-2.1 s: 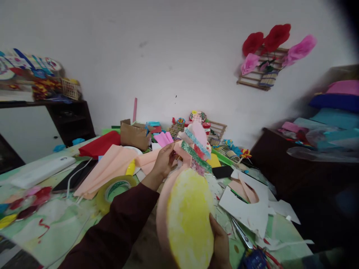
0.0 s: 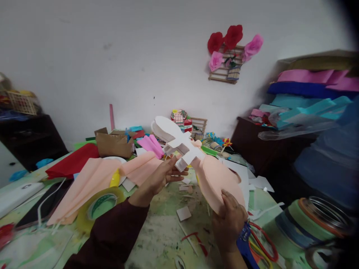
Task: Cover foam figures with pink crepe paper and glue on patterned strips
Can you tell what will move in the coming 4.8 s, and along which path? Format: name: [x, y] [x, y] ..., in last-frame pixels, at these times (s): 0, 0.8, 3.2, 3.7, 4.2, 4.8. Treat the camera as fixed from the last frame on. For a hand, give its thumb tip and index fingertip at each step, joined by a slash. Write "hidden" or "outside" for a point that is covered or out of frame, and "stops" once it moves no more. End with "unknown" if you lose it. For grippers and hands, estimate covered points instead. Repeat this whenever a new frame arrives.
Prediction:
painted foam figure: [202, 164] [197, 164] [200, 173] stops
small peach-pink crepe paper sheet: [141, 167] [141, 167] hidden [137, 150] [158, 198] [162, 218]
left hand: [175, 157]/[185, 160] [181, 169]/[184, 166] unknown
right hand: [220, 207]/[220, 195] [216, 201]/[216, 189] [194, 211]/[192, 204] [191, 209]/[189, 203] [178, 193]/[202, 168] [191, 225]/[193, 204]

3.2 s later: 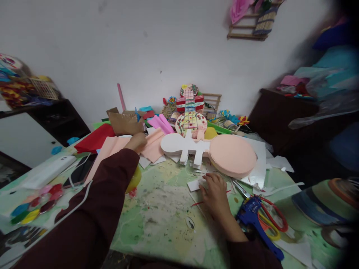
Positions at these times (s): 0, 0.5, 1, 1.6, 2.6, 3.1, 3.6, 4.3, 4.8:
small peach-pink crepe paper sheet: hidden [146, 127] [168, 165] [172, 184] [178, 183] [168, 180] [168, 184] [165, 180] [165, 180]
blue hot glue gun: [254, 219] [254, 219] [254, 219] [254, 219] [254, 219] [251, 215] [273, 222] [298, 246] [274, 229]
scissors with red and yellow handles: [263, 209] [263, 209] [263, 209] [263, 209] [263, 209] [263, 209] [263, 209] [252, 212] [245, 214]
right hand: [204, 184]/[202, 178] [201, 182]/[199, 177] [188, 167]/[214, 143] [201, 195]/[203, 178] [217, 194]/[215, 181] [251, 225]/[256, 213] [268, 233]/[281, 218] [291, 256]/[308, 245] [276, 245]/[281, 226]

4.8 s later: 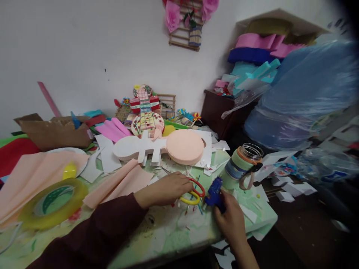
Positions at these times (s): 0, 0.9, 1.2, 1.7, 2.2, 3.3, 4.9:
painted foam figure: [168, 146] [168, 146] [168, 146] [168, 146] [168, 146] [168, 146] [157, 134]
small peach-pink crepe paper sheet: [121, 184] [121, 184] [121, 184] [126, 187] [122, 183] [127, 191] [127, 191]
scissors with red and yellow handles: [190, 190] [158, 204] [153, 215] [169, 217] [170, 217] [184, 197] [183, 191]
left hand: [186, 194]/[192, 193] [168, 218]/[170, 212] [161, 228]/[163, 223] [128, 177]/[124, 162] [127, 171]/[129, 168] [139, 160]/[146, 154] [166, 101]/[164, 97]
right hand: [217, 205]/[219, 190] [175, 204]/[167, 207] [163, 232]/[157, 215] [167, 233]/[175, 202] [163, 227]/[173, 201] [174, 199]/[179, 189] [175, 199]/[178, 188]

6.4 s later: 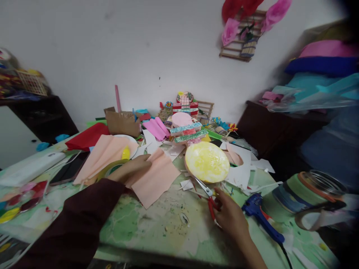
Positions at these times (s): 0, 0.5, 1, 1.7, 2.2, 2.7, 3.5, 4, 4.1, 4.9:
small peach-pink crepe paper sheet: hidden [164, 178] [155, 190] [147, 187] [169, 181] [173, 185] [177, 189] [176, 188] [174, 185] [169, 181]
scissors with red and yellow handles: [209, 198] [191, 192] [193, 195] [196, 198] [196, 196] [195, 193] [196, 187] [198, 191] [198, 195] [189, 203]
right hand: [213, 202]/[213, 188] [185, 188]/[188, 182] [187, 193]/[191, 184] [188, 197]/[193, 187] [189, 196]/[193, 186] [185, 192]/[191, 184] [186, 189]/[195, 179] [189, 192]/[197, 181] [189, 196]/[197, 184] [184, 201]/[189, 187]

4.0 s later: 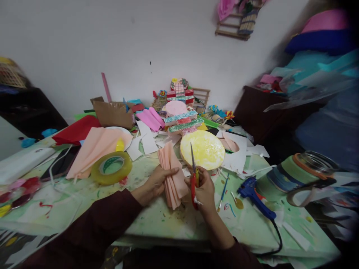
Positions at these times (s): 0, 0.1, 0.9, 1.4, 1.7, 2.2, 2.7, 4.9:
small peach-pink crepe paper sheet: [173, 176] [170, 173] [164, 169] [164, 169] [164, 169] [165, 171] [166, 172] [162, 165]
scissors with red and yellow handles: [195, 178] [195, 181] [187, 190] [187, 189] [187, 188] [186, 189] [185, 188] [198, 193]
left hand: [181, 170]/[177, 164] [178, 166]/[174, 163] [173, 163]/[169, 160] [173, 163]/[169, 160] [173, 163]/[169, 160] [174, 166]/[170, 162] [174, 167]/[172, 162] [168, 159]/[168, 159]
right hand: [185, 179]/[194, 168] [186, 183]/[193, 171] [181, 188]/[186, 175] [181, 188]/[184, 180] stops

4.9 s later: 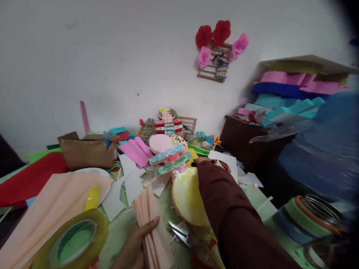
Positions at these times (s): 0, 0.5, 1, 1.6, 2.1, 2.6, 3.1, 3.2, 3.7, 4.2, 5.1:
small peach-pink crepe paper sheet: [153, 228] [155, 230] [165, 229] [151, 230] stops
black smartphone: hidden hidden hidden [169, 201] [177, 210] [178, 212] [179, 212] [179, 214] [179, 214] [179, 212] [218, 163]
white foam board with round cutout: [225, 164] [225, 164] [227, 171] [228, 179] stops
left hand: [161, 219]/[159, 213] [162, 218]/[161, 213] [156, 205]/[137, 191] [161, 188]/[181, 187] [166, 196]/[191, 207] [167, 197]/[191, 206] [168, 198]/[191, 206] [168, 198]/[191, 206] [171, 199]/[192, 207] [169, 199]/[191, 203] [164, 197]/[179, 189]

